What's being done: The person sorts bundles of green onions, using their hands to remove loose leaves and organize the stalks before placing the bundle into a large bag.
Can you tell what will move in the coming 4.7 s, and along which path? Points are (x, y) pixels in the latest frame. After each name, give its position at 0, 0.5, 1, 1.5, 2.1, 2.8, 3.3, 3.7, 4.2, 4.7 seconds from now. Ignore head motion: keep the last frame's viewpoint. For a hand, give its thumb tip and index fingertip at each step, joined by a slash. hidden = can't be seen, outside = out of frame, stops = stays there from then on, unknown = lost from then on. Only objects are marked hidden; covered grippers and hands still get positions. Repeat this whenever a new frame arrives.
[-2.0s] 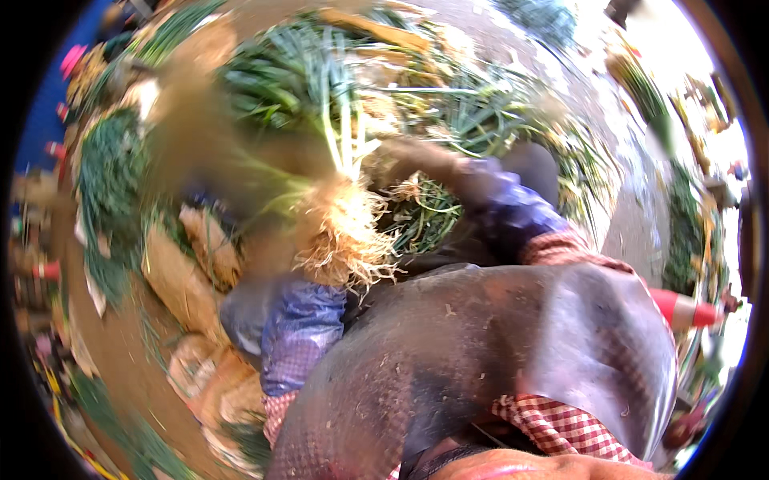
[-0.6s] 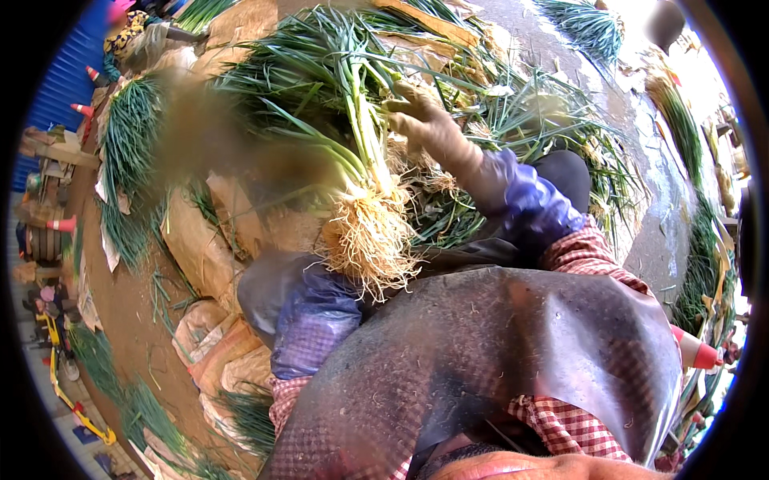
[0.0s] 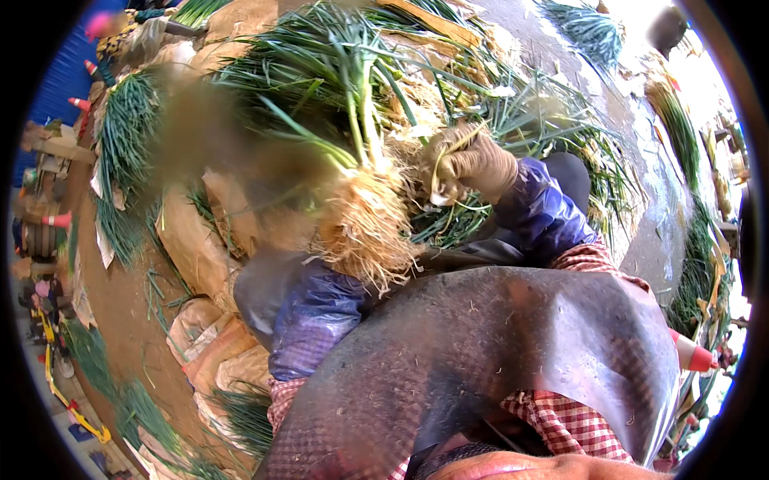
bunch of green onions: (330, 144) (345, 132) (349, 142) (351, 144) (349, 142) (333, 160) (317, 164) (311, 147) (323, 147) (331, 145)
left hand: (345, 209)/(373, 182) (366, 206)/(391, 184) (356, 212)/(386, 187) (361, 210)/(392, 189) (359, 199)/(388, 178) (391, 194)/(405, 163) (387, 190)/(408, 174) (345, 206)/(364, 195) (348, 212)/(370, 195) (349, 213)/(373, 190)
right hand: (438, 163)/(436, 174) (379, 118)/(372, 108) (443, 206)/(437, 209) (411, 100)/(398, 110) (426, 219)/(430, 225) (442, 156)/(430, 144) (423, 157)/(413, 144) (416, 220)/(414, 214) (386, 161)/(387, 172) (393, 159)/(382, 153)

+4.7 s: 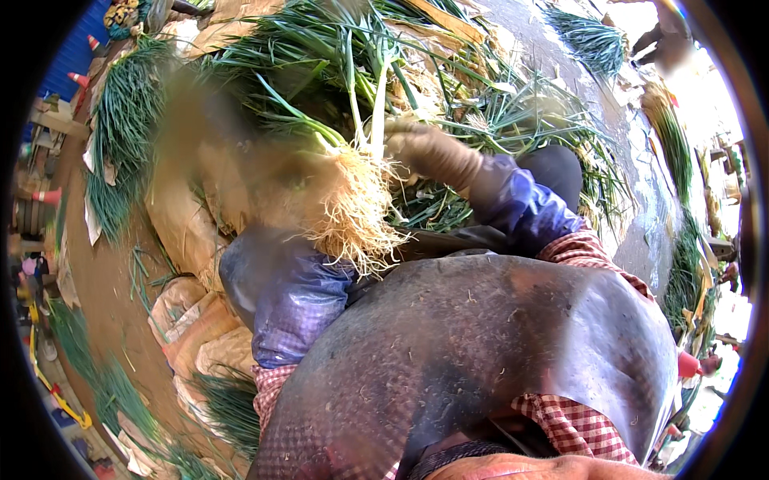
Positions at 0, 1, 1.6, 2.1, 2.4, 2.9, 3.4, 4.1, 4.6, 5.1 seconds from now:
bunch of green onions: (330, 120) (337, 124) (373, 101) (352, 110) (352, 128) (307, 156) (341, 147) (294, 97) (298, 116) (246, 124)
left hand: (344, 187)/(369, 167) (356, 190)/(386, 168) (364, 177)/(398, 166) (376, 165)/(409, 159) (389, 164)/(408, 159) (395, 164)/(403, 152) (327, 142)/(379, 127) (277, 74)/(313, 49) (315, 85)/(331, 70) (265, 86)/(282, 72)
right hand: (391, 137)/(380, 131) (400, 150)/(394, 148) (400, 151)/(395, 137) (390, 181)/(405, 130) (397, 201)/(394, 161) (452, 133)/(440, 127) (479, 177)/(456, 145) (484, 184)/(460, 119) (421, 139)/(394, 117) (606, 196)/(587, 216)

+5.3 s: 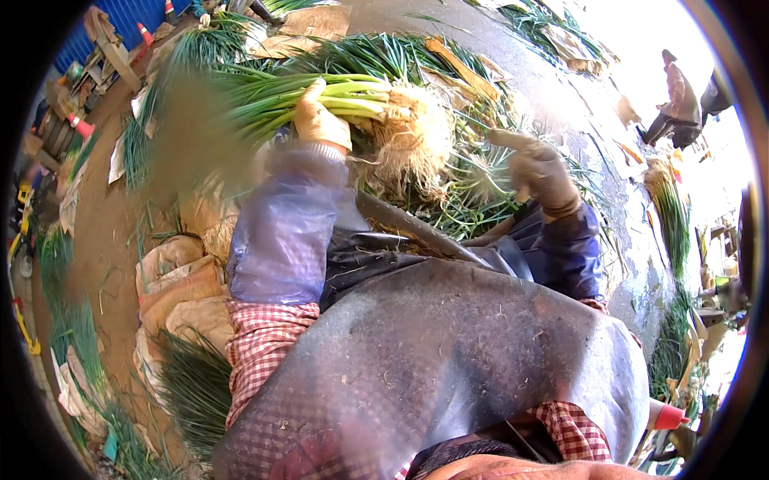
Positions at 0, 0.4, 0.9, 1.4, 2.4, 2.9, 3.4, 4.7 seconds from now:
bunch of green onions: (300, 98) (311, 111) (290, 121) (280, 109) (340, 114) (528, 89) (492, 82) (471, 93)
left hand: (319, 81)/(326, 79) (359, 102)/(360, 104) (324, 103)/(324, 105) (285, 92)/(294, 91) (368, 97)/(385, 98) (362, 165)/(377, 159) (457, 102)/(430, 41) (486, 170)/(498, 128)
right hand: (526, 167)/(513, 153) (414, 179)/(400, 172) (419, 196)/(404, 179) (478, 197)/(468, 179) (446, 152)/(431, 122) (620, 44)/(610, 34) (608, 28)/(588, 13) (582, 61)/(555, 37)

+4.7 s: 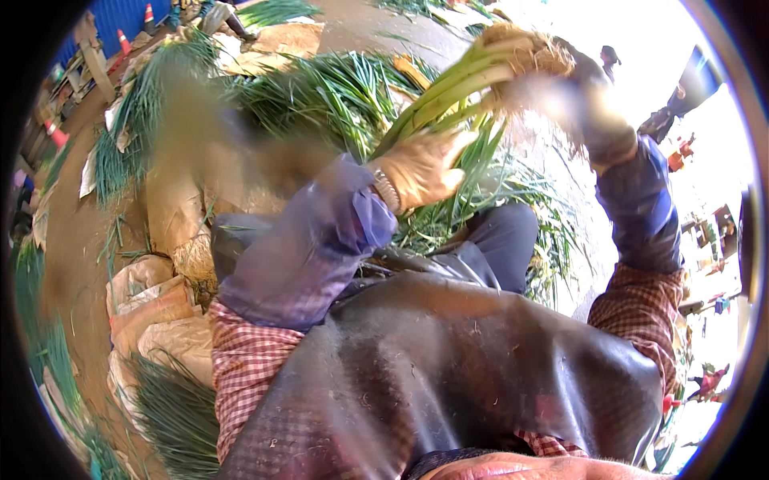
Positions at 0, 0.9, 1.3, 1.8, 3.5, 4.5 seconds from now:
bunch of green onions: (445, 108) (345, 110) (312, 16) (321, 139) (251, 377) hidden
left hand: (458, 182)/(469, 142) (344, 94)/(345, 88) (260, 127)/(303, 122) (315, 159)/(359, 148) (320, 446)/(304, 413) outside
right hand: (552, 76)/(528, 54) (437, 29)/(394, 4) outside (383, 195)/(357, 170) (337, 142)/(322, 140) (363, 185)/(354, 176)

